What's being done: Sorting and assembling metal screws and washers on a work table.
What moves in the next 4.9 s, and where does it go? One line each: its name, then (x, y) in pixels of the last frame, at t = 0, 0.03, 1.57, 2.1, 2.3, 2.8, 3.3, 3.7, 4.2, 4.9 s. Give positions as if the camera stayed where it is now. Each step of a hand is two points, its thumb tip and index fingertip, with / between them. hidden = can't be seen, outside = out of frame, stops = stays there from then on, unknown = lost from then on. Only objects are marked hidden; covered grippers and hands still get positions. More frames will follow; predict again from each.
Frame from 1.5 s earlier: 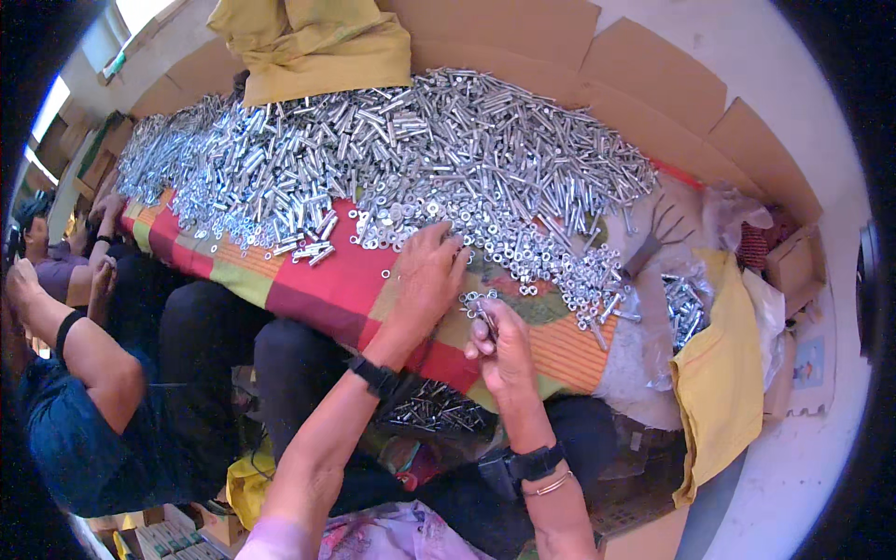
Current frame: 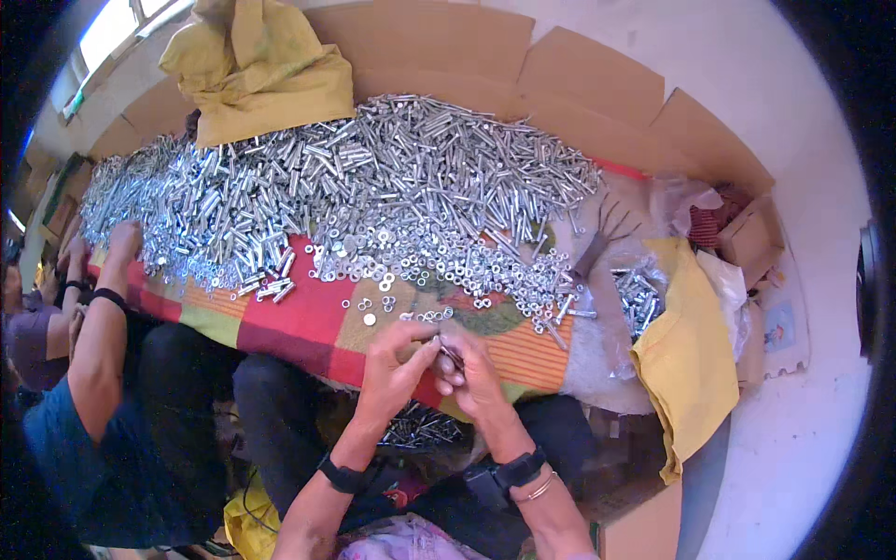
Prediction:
silver anchor bolt: (449, 354) (451, 356) (460, 397) (477, 418) (501, 410) (494, 400) (497, 397) (476, 414) (450, 432) hidden
left hand: (430, 342)/(433, 333) (432, 347)/(434, 338) (389, 338)/(393, 322) (491, 302)/(489, 294) (490, 319)/(489, 312) (481, 386)/(483, 371) (479, 403)/(485, 383) (475, 415)/(484, 391) (436, 428)/(444, 406) (403, 354)/(397, 326)
right hand: (451, 333)/(444, 340) (452, 336)/(446, 344) (466, 380)/(452, 383) (480, 406)/(469, 406) (504, 396)/(492, 393) (502, 377)/(489, 383) (503, 385)/(507, 371) (475, 389)/(462, 391) (464, 412)/(463, 407) (510, 251)/(521, 240)

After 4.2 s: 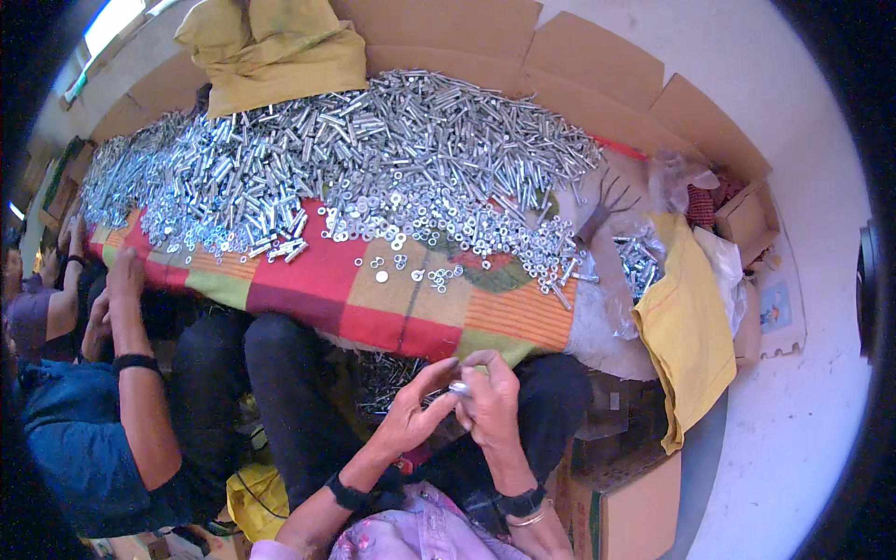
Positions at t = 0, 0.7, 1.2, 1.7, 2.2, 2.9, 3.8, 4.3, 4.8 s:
handful of silver bolts: hidden hidden hidden (556, 237) hidden hidden (581, 233) (511, 279) (478, 272)
left hand: (445, 384)/(452, 364) (410, 315)/(405, 287) (411, 319)/(408, 292) (407, 320)/(406, 295) (404, 318)/(407, 295) (407, 321)/(405, 296) (405, 319)/(405, 296) (417, 280)/(411, 259) (420, 267)/(415, 247)
right hand: (473, 366)/(472, 361) (513, 218)/(523, 209) (518, 209)/(532, 210) (555, 228)/(550, 228) (528, 228)/(542, 237) (549, 228)/(548, 215) (579, 209)/(572, 217) (505, 256)/(489, 252) (478, 250)/(459, 244)

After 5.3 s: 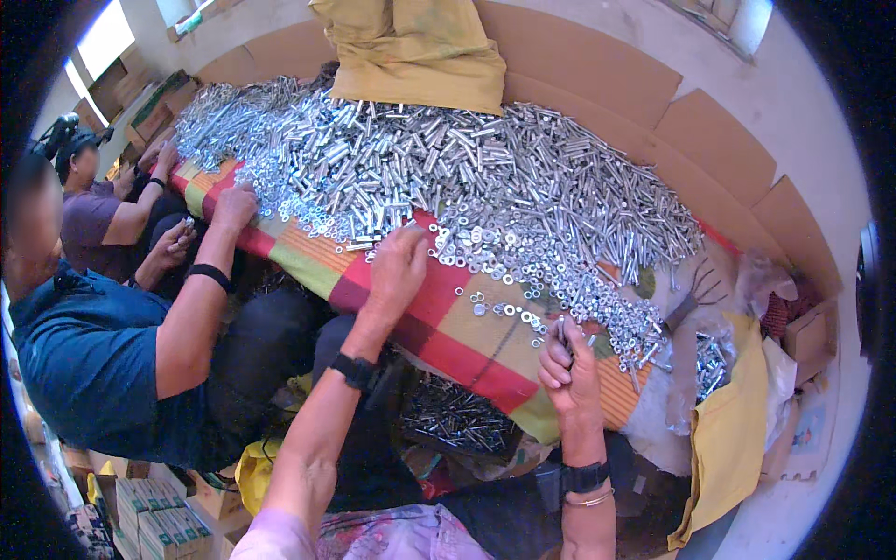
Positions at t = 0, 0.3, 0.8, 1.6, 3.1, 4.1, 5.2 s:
handful of silver bolts: (564, 337) (561, 340) (555, 352) (528, 360) (562, 355) (564, 356) (570, 366)
left hand: (424, 247)/(423, 237) (410, 236)/(408, 231) (429, 245)/(427, 236) (510, 348)/(514, 339) (525, 308)/(523, 303) (552, 346)/(559, 336) (557, 351)/(561, 336)
right hand: (573, 320)/(555, 332) (569, 319)/(551, 329) (555, 328)/(545, 333) (518, 344)/(509, 350) (567, 336)/(558, 331) (571, 340)/(562, 344) (570, 341)/(563, 349)

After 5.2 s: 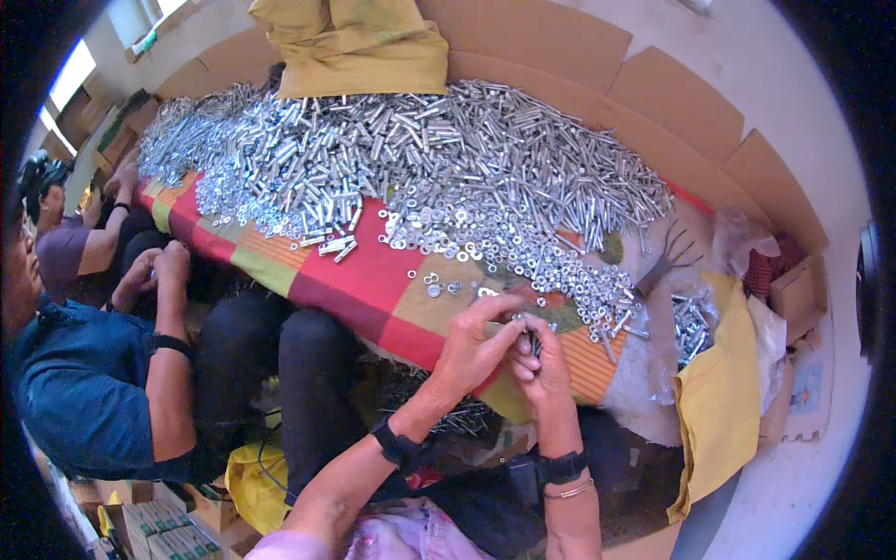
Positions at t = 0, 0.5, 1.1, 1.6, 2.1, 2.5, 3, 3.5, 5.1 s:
handful of silver bolts: (532, 340) (538, 340) (546, 320) (553, 304) (530, 338) (518, 347) (504, 355) (519, 349) (487, 401)
left hand: (516, 325)/(518, 310) (513, 337)/(522, 316) (495, 377)/(504, 357) (412, 328)/(425, 325) (461, 313)/(465, 300) (482, 320)/(480, 312) (483, 341)/(483, 330) (492, 346)/(501, 328) (465, 401)/(479, 383)
right hand: (530, 315)/(523, 324) (538, 318)/(542, 301) (472, 376)/(471, 359) (534, 281)/(526, 285) (532, 317)/(522, 319) (515, 324)/(508, 323) (500, 333)/(494, 342) (515, 332)/(515, 319) (484, 377)/(475, 384)

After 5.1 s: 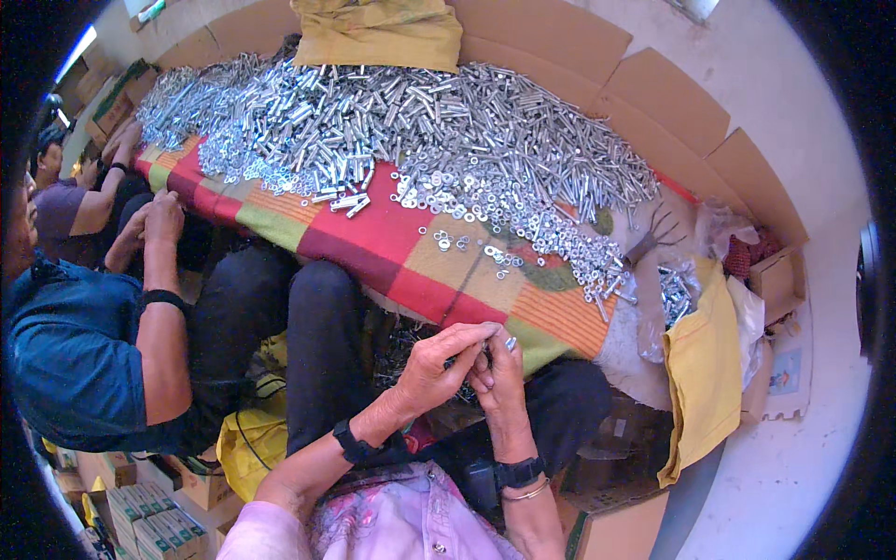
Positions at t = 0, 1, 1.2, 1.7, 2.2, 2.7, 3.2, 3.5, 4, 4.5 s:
handful of silver bolts: (497, 349) (495, 370) (494, 372) (503, 348) (526, 349) (544, 355) (555, 371) (560, 377) (524, 379) (518, 469)
left hand: (477, 347)/(493, 328) (478, 374)/(488, 345) (459, 363)/(464, 334) (423, 309)/(434, 303) (506, 237)/(507, 230) (523, 231)/(521, 226) (515, 229)/(517, 222) (518, 226)/(519, 219) (508, 361)/(510, 353) (505, 458)/(515, 447)
right hand: (492, 327)/(483, 335) (492, 364)/(483, 356) (490, 357)/(483, 357) (511, 330)/(496, 330) (533, 331)/(521, 330) (552, 338)/(540, 338) (565, 353)/(552, 351) (570, 357)/(557, 356) (531, 360)/(520, 358) (534, 450)/(519, 445)

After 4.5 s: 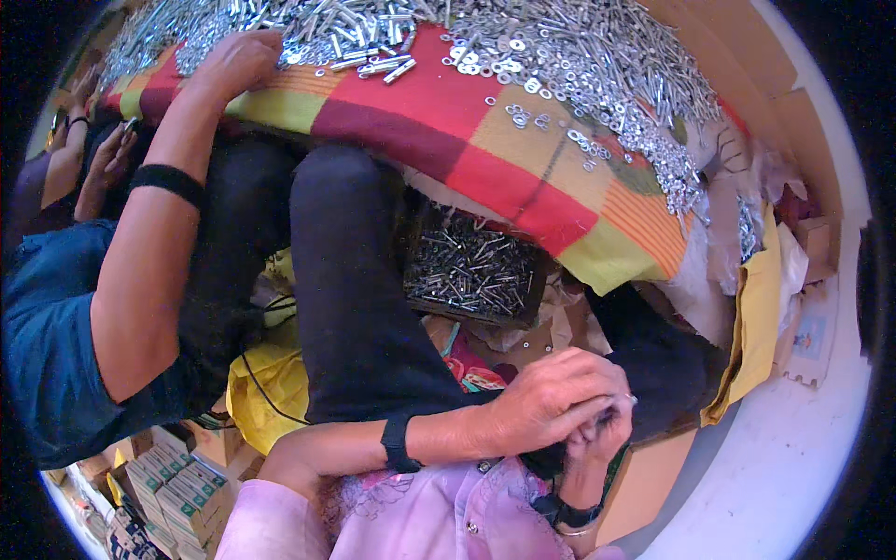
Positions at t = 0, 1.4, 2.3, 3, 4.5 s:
handful of silver bolts: (610, 412) (633, 407) (615, 362) hidden (498, 366)
left hand: (606, 402)/(619, 389) (603, 405)/(616, 384) (580, 373)/(607, 352) (537, 373)/(557, 342) (465, 366)/(465, 363)
right hand: (621, 386)/(601, 379) (621, 372)/(615, 367) (601, 333)/(592, 334) (472, 386)/(489, 347) (498, 348)/(479, 352)

